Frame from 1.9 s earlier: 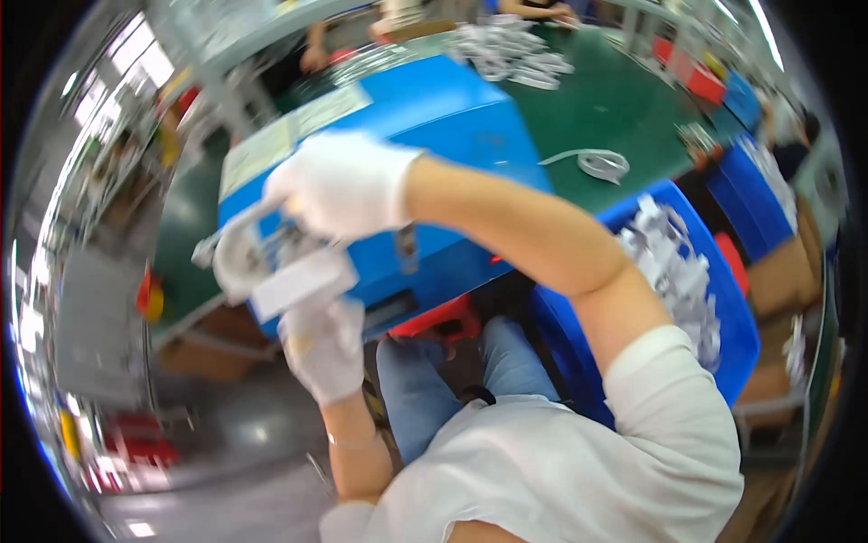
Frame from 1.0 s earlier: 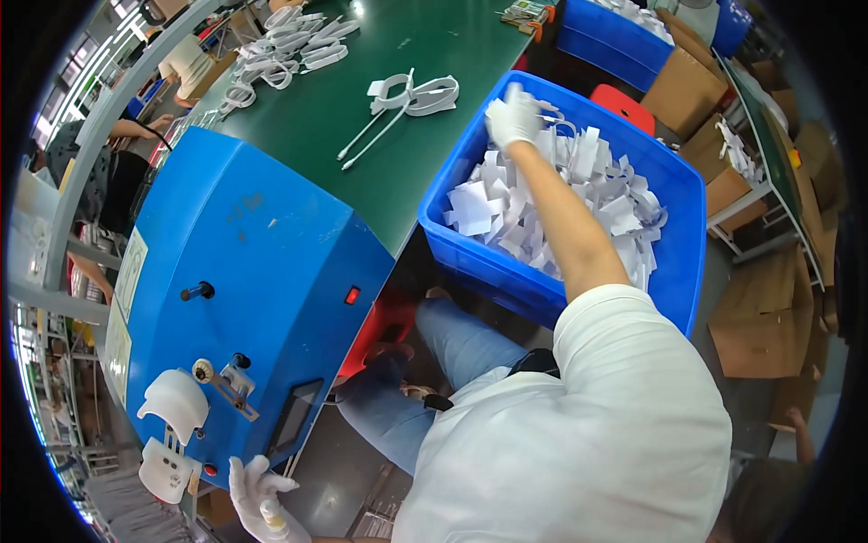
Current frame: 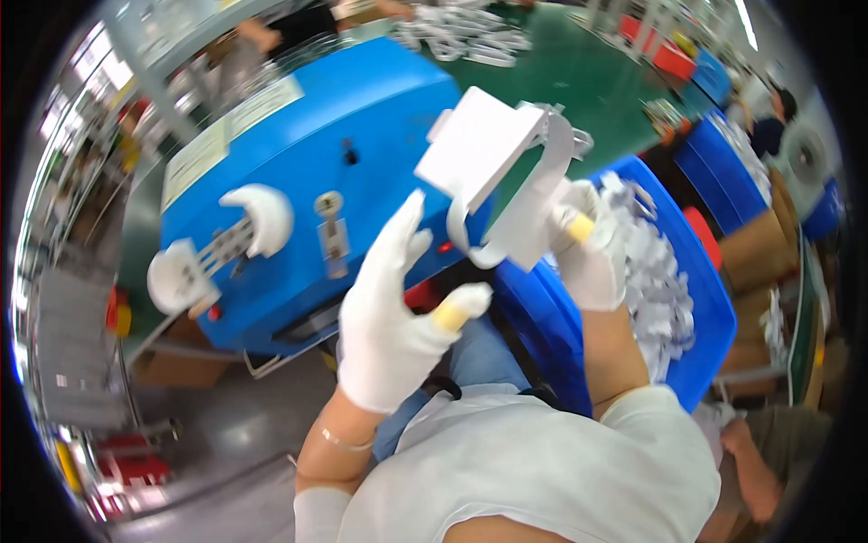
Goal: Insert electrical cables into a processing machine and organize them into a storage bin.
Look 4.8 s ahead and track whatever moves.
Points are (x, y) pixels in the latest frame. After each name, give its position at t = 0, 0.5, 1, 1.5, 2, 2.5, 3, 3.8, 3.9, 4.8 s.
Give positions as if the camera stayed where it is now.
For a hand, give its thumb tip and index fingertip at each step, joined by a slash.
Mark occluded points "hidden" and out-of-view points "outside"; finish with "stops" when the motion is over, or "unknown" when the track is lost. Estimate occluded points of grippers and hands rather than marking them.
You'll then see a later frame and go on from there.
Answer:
white card sleeve: (499, 176) (220, 248) (219, 245) (233, 238) (222, 237) stops
white electrical cable: hidden hidden hidden hidden hidden (225, 430) (433, 285) (414, 355) (414, 296) (473, 209)
left hand: (478, 283)/(423, 209) (161, 274)/(149, 261) (169, 299)/(181, 291) (256, 301)/(268, 294) outside (344, 385)/(345, 372) (158, 493)/(178, 509) (305, 356)/(313, 359) (230, 332)/(259, 336) (202, 275)/(200, 281)
right hand: (559, 206)/(559, 204) (290, 195)/(280, 156) (264, 198)/(252, 166) (257, 165)/(243, 129) (331, 158)/(292, 125) (240, 476)/(200, 424) (446, 260)/(432, 285) (367, 354)/(340, 324) (404, 297)/(394, 294) (512, 182)/(514, 194)

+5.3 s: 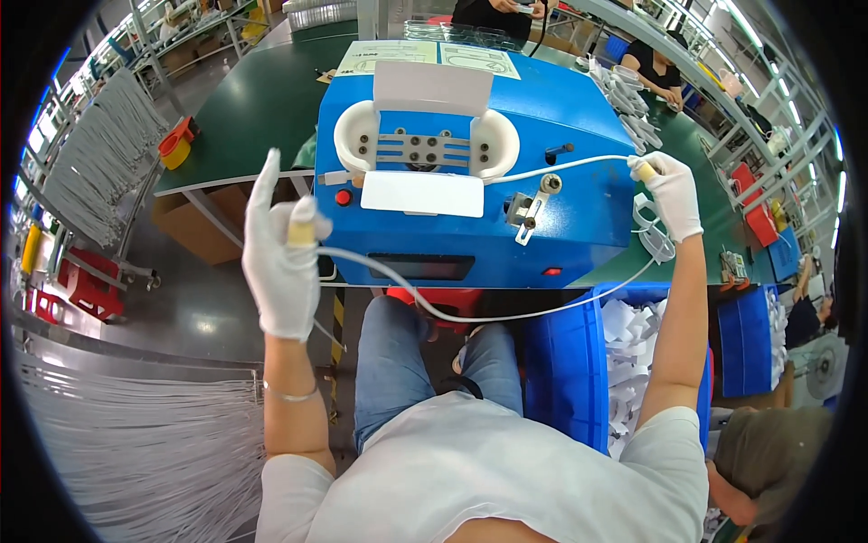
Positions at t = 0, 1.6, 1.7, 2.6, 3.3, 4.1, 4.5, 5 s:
white electrical cable: (640, 168) (539, 175) (528, 171) (487, 116) (425, 139) stops
left hand: (314, 201)/(274, 159) (470, 374)/(481, 357) (476, 374)/(486, 358) (440, 65)/(475, 70) (396, 109)/(403, 87) (397, 107)/(402, 85) (391, 111)/(393, 94) (333, 170)/(316, 117)
right hand: (638, 164)/(635, 169) (614, 223)/(606, 245) (617, 221)/(609, 242) (475, 51)/(468, 37) (467, 113)/(457, 92) (455, 93)/(441, 84) (428, 95)/(435, 98) (447, 113)/(433, 99)

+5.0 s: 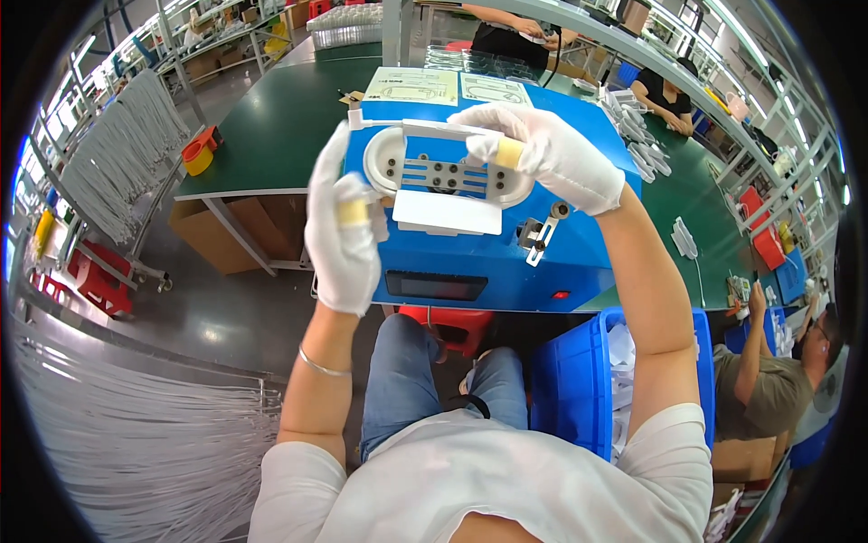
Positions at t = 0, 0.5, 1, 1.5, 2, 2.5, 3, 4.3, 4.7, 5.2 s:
white card sleeve: (449, 176) (492, 128) (678, 239) stops
white electrical cable: (449, 170) (489, 119) (676, 240) stops
white card sleeve: hidden hidden hidden (666, 319) (638, 320) (582, 325) (462, 157) (451, 161) stops
left hand: (365, 187)/(352, 137) (470, 318)/(434, 143) (404, 306)/(383, 249) (450, 301)/(439, 252) (553, 373)/(551, 360) (545, 328)/(552, 265) (381, 128)/(383, 110) (434, 209)/(450, 214) (89, 344)/(73, 358) (404, 317)/(412, 301)
right hand: (471, 142)/(458, 128) (568, 133)/(551, 120) (656, 308)/(657, 300) (679, 314)/(674, 318) (641, 315)/(626, 300) (596, 289)/(580, 254) (543, 153)/(532, 136) (498, 123)/(499, 117) (578, 158)/(573, 112) (301, 356)/(262, 272)

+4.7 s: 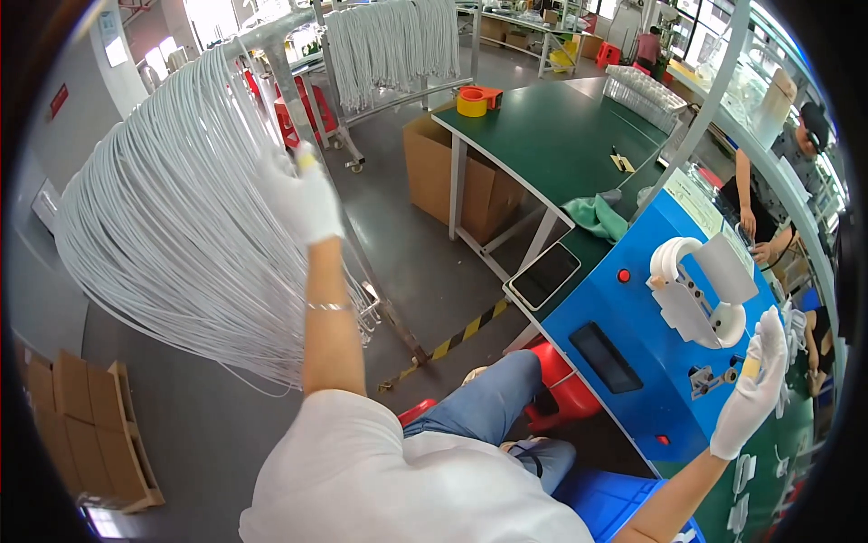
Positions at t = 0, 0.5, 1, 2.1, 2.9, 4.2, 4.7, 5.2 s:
white electrical cable: hidden (528, 278) (686, 436) (713, 439) (764, 401) (722, 380) (711, 358) (703, 344)
left hand: (305, 144)/(275, 138) (588, 359)/(600, 353) (485, 280)/(527, 249) (646, 259)/(639, 261) (641, 270)/(637, 226) (560, 451)/(573, 446) (555, 473)/(564, 472) (673, 372)/(691, 362)
right hand: (757, 344)/(774, 311) (547, 325)/(566, 249) (687, 454)/(665, 453) (705, 448)/(705, 448) (758, 402)/(755, 404) (731, 422)/(722, 429) (733, 435)/(720, 446) (761, 380)/(762, 379)

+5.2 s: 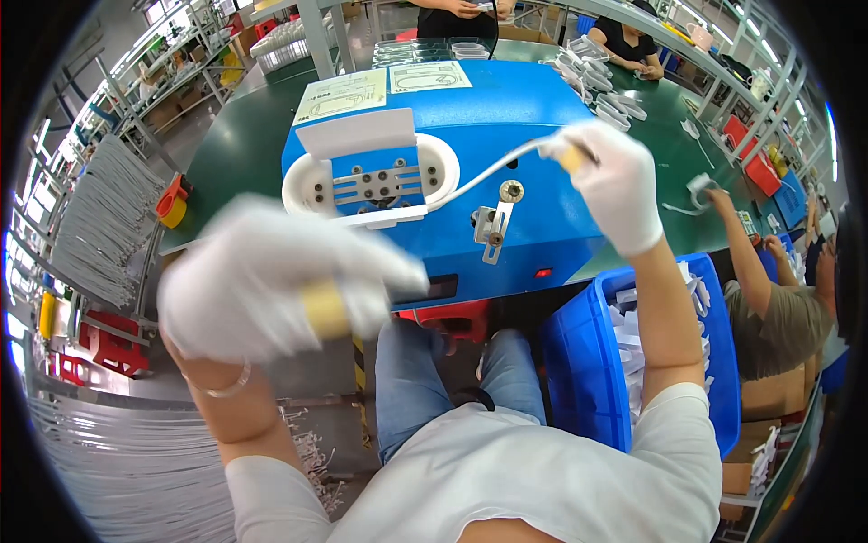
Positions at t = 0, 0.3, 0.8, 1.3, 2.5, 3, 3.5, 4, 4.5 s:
white card sleeve: (369, 170) (369, 170) (361, 184) (371, 182) (373, 183) (369, 184) (368, 201) (353, 201) (629, 86)
white electrical cable: (454, 193) (431, 139) (365, 177) (375, 174) (378, 177) (372, 177) (366, 186) (338, 192) (637, 111)
left hand: (375, 318)/(395, 277) (390, 91)/(412, 92) (294, 162)/(306, 149) (329, 151)/(337, 134) (342, 154)/(338, 136) (288, 228)/(279, 188) (371, 258)/(374, 191) (305, 285)/(334, 239) (387, 323)/(328, 218)
right hand: (559, 144)/(560, 142) (413, 60)/(407, 52) (423, 146)/(406, 135) (378, 96)/(373, 107) (360, 138)/(383, 141) (393, 138)/(380, 130) (388, 151)/(382, 152) (381, 211)/(378, 197) (654, 111)/(647, 120)

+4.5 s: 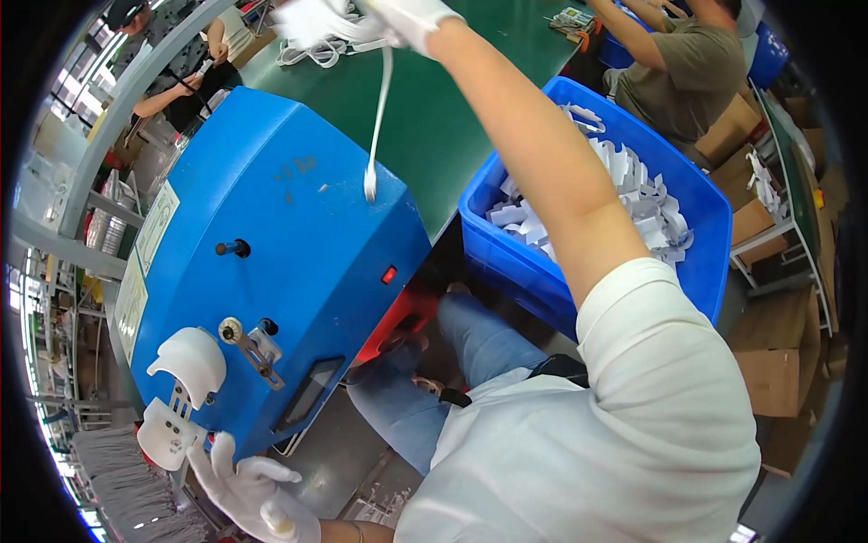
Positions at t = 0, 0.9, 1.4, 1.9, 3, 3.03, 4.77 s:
white card sleeve: hidden (327, 246) (167, 413) (172, 402) stops
left hand: (267, 503)/(191, 437) (341, 357)/(251, 322) (141, 444)/(123, 425) (140, 431)/(150, 394) outside outside unknown
right hand: (370, 12)/(374, 26) (405, 270)/(379, 245) (170, 359)/(137, 317) (173, 328)/(169, 311) (166, 284)/(139, 244) (150, 297)/(123, 262) (225, 286)/(200, 261)

